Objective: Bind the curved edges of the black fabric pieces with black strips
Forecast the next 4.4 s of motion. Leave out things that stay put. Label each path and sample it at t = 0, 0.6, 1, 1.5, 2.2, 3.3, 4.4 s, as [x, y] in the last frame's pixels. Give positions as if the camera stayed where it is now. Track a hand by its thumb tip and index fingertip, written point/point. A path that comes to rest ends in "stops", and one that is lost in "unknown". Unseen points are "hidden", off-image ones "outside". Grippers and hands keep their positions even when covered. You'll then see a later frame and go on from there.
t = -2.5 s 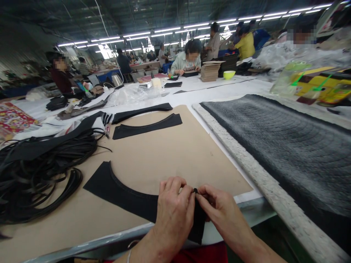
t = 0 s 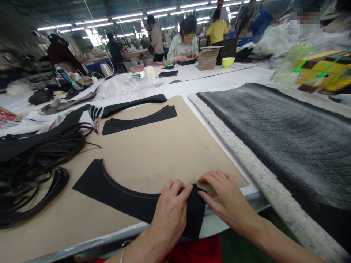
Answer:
left hand: [182, 195]/[194, 185] [188, 190]/[194, 186] [188, 190]/[196, 186] [191, 184]/[194, 189] [186, 188]/[194, 185] [184, 192]/[193, 186] [191, 182]/[194, 187]
right hand: [204, 189]/[200, 186] [208, 194]/[197, 190] [206, 197]/[198, 191] [209, 199]/[199, 191] [209, 196]/[201, 190] [200, 182]/[196, 185] [203, 183]/[201, 181]

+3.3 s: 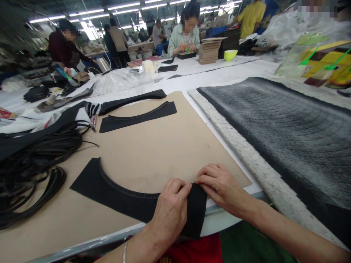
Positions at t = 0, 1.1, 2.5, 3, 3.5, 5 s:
left hand: [184, 193]/[194, 187] [192, 183]/[195, 187] [197, 180]/[198, 191] [197, 182]/[202, 193] [198, 182]/[203, 189] [194, 184]/[199, 188]

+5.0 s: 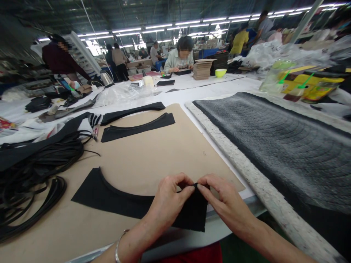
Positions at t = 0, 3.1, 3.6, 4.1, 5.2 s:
black curved fabric piece: [137, 206] [144, 202] [151, 204] [143, 150] [145, 128]
left hand: [193, 188]/[197, 191] [110, 185]/[114, 177] [102, 180]/[99, 176] [92, 146]/[90, 138] [166, 149]/[169, 147]

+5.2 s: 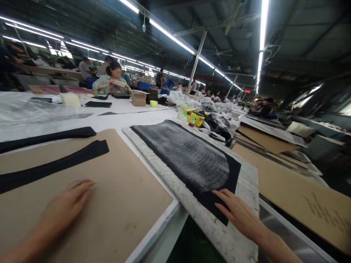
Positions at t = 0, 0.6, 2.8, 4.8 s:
black curved fabric piece: [225, 194] [226, 195] [235, 127] hidden
left hand: [90, 191]/[95, 186] [198, 199]/[205, 190] [204, 188]/[198, 182] unknown
right hand: [219, 202]/[213, 192] [220, 198]/[215, 203] [251, 110]/[247, 113] unknown

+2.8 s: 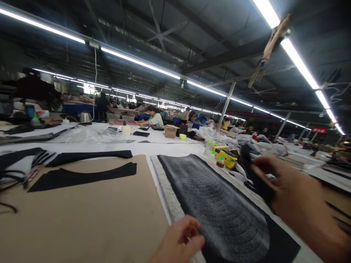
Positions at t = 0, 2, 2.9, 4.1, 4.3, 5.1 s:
black curved fabric piece: [259, 179] hidden outside stops
thin black strip: hidden outside outside [20, 242] outside outside
left hand: [203, 239]/[201, 231] outside outside outside/[3, 255] outside outside

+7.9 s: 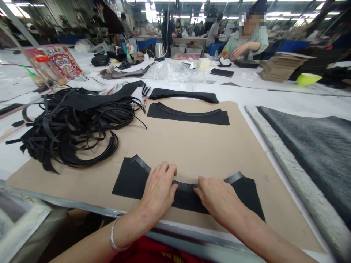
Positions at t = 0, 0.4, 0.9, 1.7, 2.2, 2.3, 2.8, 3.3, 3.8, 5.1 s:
thin black strip: [186, 187] [190, 188] [189, 189] [189, 188] [192, 189] [192, 189] [192, 188] [191, 188] [190, 188] [201, 190]
left hand: [174, 183]/[176, 177] [187, 203]/[194, 198] [188, 207]/[199, 199] [184, 202]/[199, 193] [189, 204]/[205, 193] [189, 204]/[208, 192] [190, 204]/[211, 192] [194, 205]/[210, 193] [193, 204]/[211, 193] [192, 208]/[200, 193]
right hand: [199, 188]/[202, 190] [201, 188]/[205, 188] [207, 186]/[206, 191] [221, 189]/[228, 191] [241, 189]/[242, 190] [240, 189]/[241, 190] [238, 186]/[240, 187] [246, 179]/[243, 181] [245, 179]/[243, 182] [224, 190]/[220, 184]

